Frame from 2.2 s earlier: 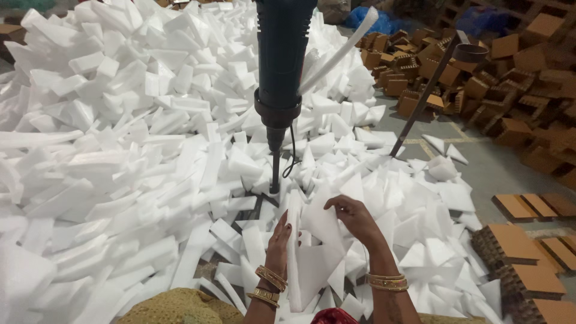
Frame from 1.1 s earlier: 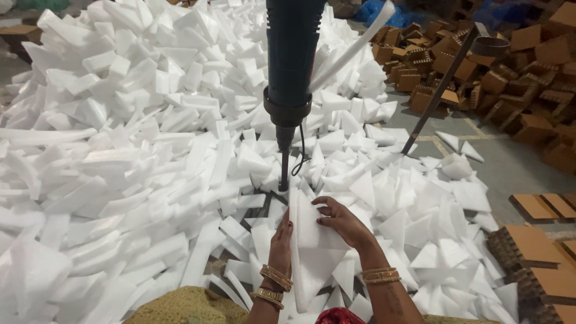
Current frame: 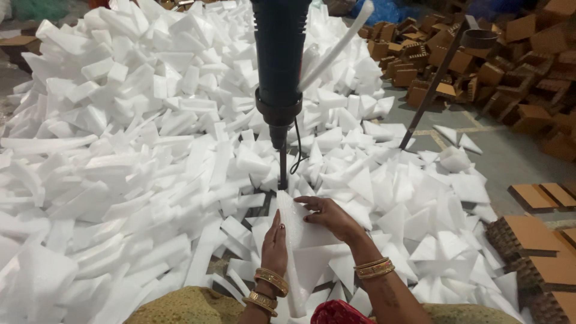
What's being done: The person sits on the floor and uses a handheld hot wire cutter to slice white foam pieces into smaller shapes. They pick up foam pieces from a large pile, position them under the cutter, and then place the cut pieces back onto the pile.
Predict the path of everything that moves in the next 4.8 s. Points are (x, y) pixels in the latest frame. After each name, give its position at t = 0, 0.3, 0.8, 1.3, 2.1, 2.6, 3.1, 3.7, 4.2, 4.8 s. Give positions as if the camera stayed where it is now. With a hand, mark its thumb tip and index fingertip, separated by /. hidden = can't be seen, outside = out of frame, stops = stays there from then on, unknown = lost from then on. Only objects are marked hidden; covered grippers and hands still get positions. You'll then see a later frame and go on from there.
long white foam strip: hidden hidden (287, 279) (287, 279) (318, 273) (320, 269) (310, 254) (318, 245) (309, 248) (292, 250)
white foam triangle: hidden hidden hidden (338, 261) (346, 267) (339, 260) (333, 221) (320, 237) (320, 230) (316, 222)
left hand: (282, 226)/(279, 210) (286, 231)/(281, 214) (176, 217)/(169, 213) (189, 210)/(195, 211) (313, 284)/(293, 260) (318, 290)/(306, 264) (303, 240)/(293, 228) (297, 224)/(303, 221) (298, 241)/(301, 222) (281, 224)/(284, 220)
right hand: (306, 222)/(295, 201) (306, 226)/(297, 200) (353, 226)/(356, 223) (344, 257)/(353, 249) (345, 267)/(361, 254) (339, 266)/(345, 253) (337, 221)/(343, 214) (316, 237)/(312, 221) (321, 233)/(320, 230) (326, 222)/(324, 218)

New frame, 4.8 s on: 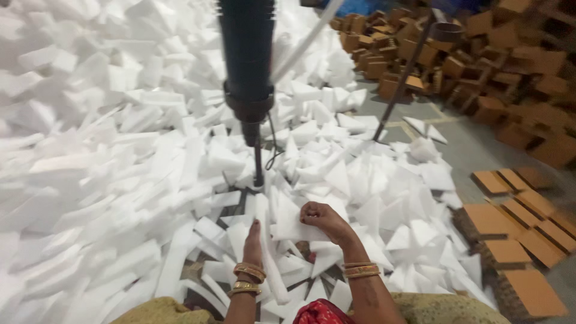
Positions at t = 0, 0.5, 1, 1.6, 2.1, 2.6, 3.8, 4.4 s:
long white foam strip: (269, 252) (272, 255) (271, 259) (260, 213) (264, 243) (267, 257) (274, 270) (282, 269)
white foam triangle: (292, 222) (287, 228) (286, 229) (274, 184) (281, 207) (283, 223) (293, 284) (300, 290)
left hand: (257, 225)/(260, 220) (266, 228)/(262, 210) (269, 231)/(259, 212) (242, 181)/(252, 167) (249, 206)/(248, 185) (254, 225)/(251, 202) (274, 244)/(272, 235) (283, 250)/(281, 240)
right hand: (303, 221)/(300, 217) (297, 231)/(285, 211) (293, 229)/(282, 209) (279, 178)/(269, 164) (285, 199)/(285, 196) (287, 218)/(273, 196) (320, 250)/(325, 245) (326, 258)/(332, 235)

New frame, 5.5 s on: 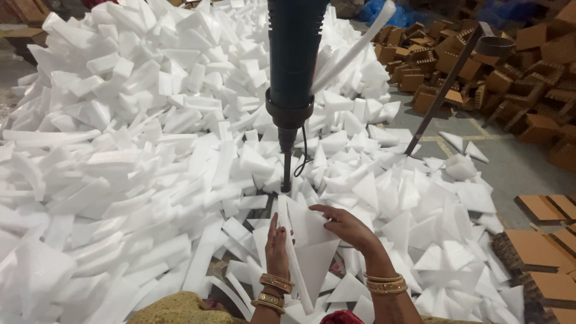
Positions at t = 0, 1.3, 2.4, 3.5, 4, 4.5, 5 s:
long white foam strip: (292, 254) (298, 258) (302, 256) (292, 260) (285, 260) (163, 208) hidden
white foam triangle: (310, 225) (311, 230) (314, 229) (300, 224) (295, 228) (131, 174) hidden
left hand: (282, 230)/(277, 215) (287, 232)/(283, 219) (290, 231)/(288, 219) (275, 231)/(275, 213) (270, 231)/(271, 213) (161, 200)/(160, 193) (186, 188)/(180, 177)
right hand: (326, 227)/(312, 208) (321, 229)/(312, 212) (323, 229)/(314, 215) (312, 223)/(301, 205) (305, 225)/(295, 209) (320, 232)/(318, 230) (334, 289)/(334, 283)

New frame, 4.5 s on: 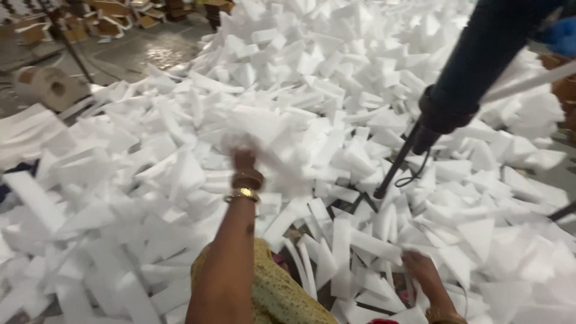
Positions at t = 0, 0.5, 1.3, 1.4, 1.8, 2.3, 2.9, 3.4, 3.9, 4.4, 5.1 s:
long white foam strip: (341, 255) (341, 255) (341, 255) (340, 239) (342, 230) (355, 247) (375, 235) (407, 236) (417, 252) (422, 252) (415, 250)
white foam triangle: hidden hidden (418, 301) (419, 300) (403, 290) (388, 262) (408, 234) (407, 239) stops
left hand: (271, 157)/(272, 151) (296, 155)/(295, 144) (335, 260)/(316, 241) (336, 262)/(318, 239) (342, 277)/(339, 242) (345, 280)/(354, 257) (370, 233)/(367, 214) (383, 242)/(382, 216) (389, 248)/(387, 217) stops
right hand: (400, 249)/(398, 247) (391, 312)/(392, 306) outside outside/(413, 320) (408, 281)/(414, 281) (393, 259)/(400, 255) (411, 244)/(427, 230) (407, 247)/(405, 232) (419, 239)/(422, 218) (416, 241)/(418, 220) (413, 241)/(415, 220)

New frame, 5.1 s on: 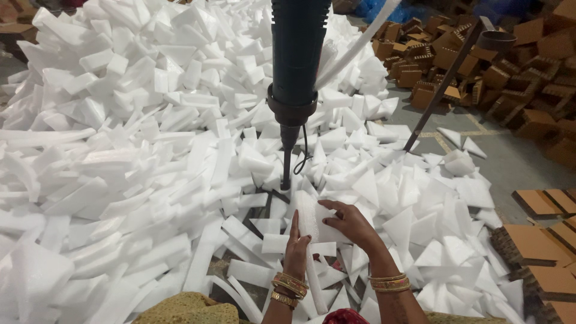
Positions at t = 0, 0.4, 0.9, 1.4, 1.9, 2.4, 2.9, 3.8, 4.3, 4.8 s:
long white foam strip: (309, 251) (304, 234) (299, 218) (307, 252) (303, 255) (290, 242) (295, 256) (299, 261) (293, 249) (292, 252)
white foam triangle: (322, 221) (320, 206) (312, 182) (322, 218) (322, 225) (312, 236) (316, 274) (318, 277) (310, 265) (312, 262)
white foam triangle: hidden hidden hidden hidden hidden hidden hidden (369, 255) (328, 220) (322, 232)
left hand: (308, 236)/(297, 207) (289, 212)/(292, 196) (278, 183)/(286, 172) (296, 228)/(294, 203) (296, 232)/(296, 209) (283, 230)/(283, 220) (294, 245)/(288, 230) (300, 242)/(294, 233) (291, 233)/(286, 224) (292, 231)/(289, 217)
right hand: (325, 222)/(319, 202) (318, 204)/(313, 187) (312, 175)/(306, 158) (324, 216)/(317, 194) (321, 225)/(317, 200) (320, 241)/(314, 235) (374, 239)/(372, 237) (356, 259)/(360, 254) (340, 225)/(340, 214) (328, 230)/(324, 212)

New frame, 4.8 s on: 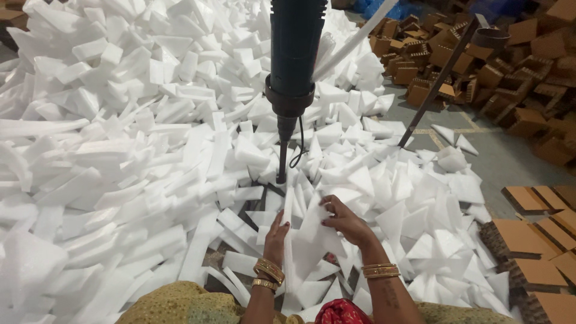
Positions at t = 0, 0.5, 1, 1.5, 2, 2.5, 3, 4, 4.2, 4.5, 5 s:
long white foam strip: (288, 245) (293, 246) (294, 249) (283, 204) (294, 237) (295, 249) (193, 234) hidden hidden hidden hidden
white foam triangle: (307, 255) (313, 260) (315, 264) (309, 214) (321, 248) (317, 260) (220, 240) hidden hidden hidden hidden
white foam triangle: (318, 225) (313, 224) (313, 226) (304, 176) (316, 205) (317, 220) (217, 198) hidden hidden hidden hidden
left hand: (288, 224)/(285, 211) (293, 230)/(290, 213) (295, 233)/(290, 213) (279, 189)/(278, 170) (287, 213)/(285, 197) (294, 229)/(288, 211) (200, 201)/(190, 196) (213, 207)/(216, 198) (272, 255)/(256, 248) (279, 294)/(264, 273) (290, 280)/(282, 264)
right hand: (324, 223)/(320, 205) (319, 220)/(312, 203) (318, 220)/(312, 202) (304, 170)/(296, 154) (314, 197)/(303, 179) (315, 212)/(306, 194) (330, 230)/(331, 226) (344, 300)/(352, 293) (353, 315)/(350, 302) (357, 303)/(352, 293) (359, 241)/(353, 236)

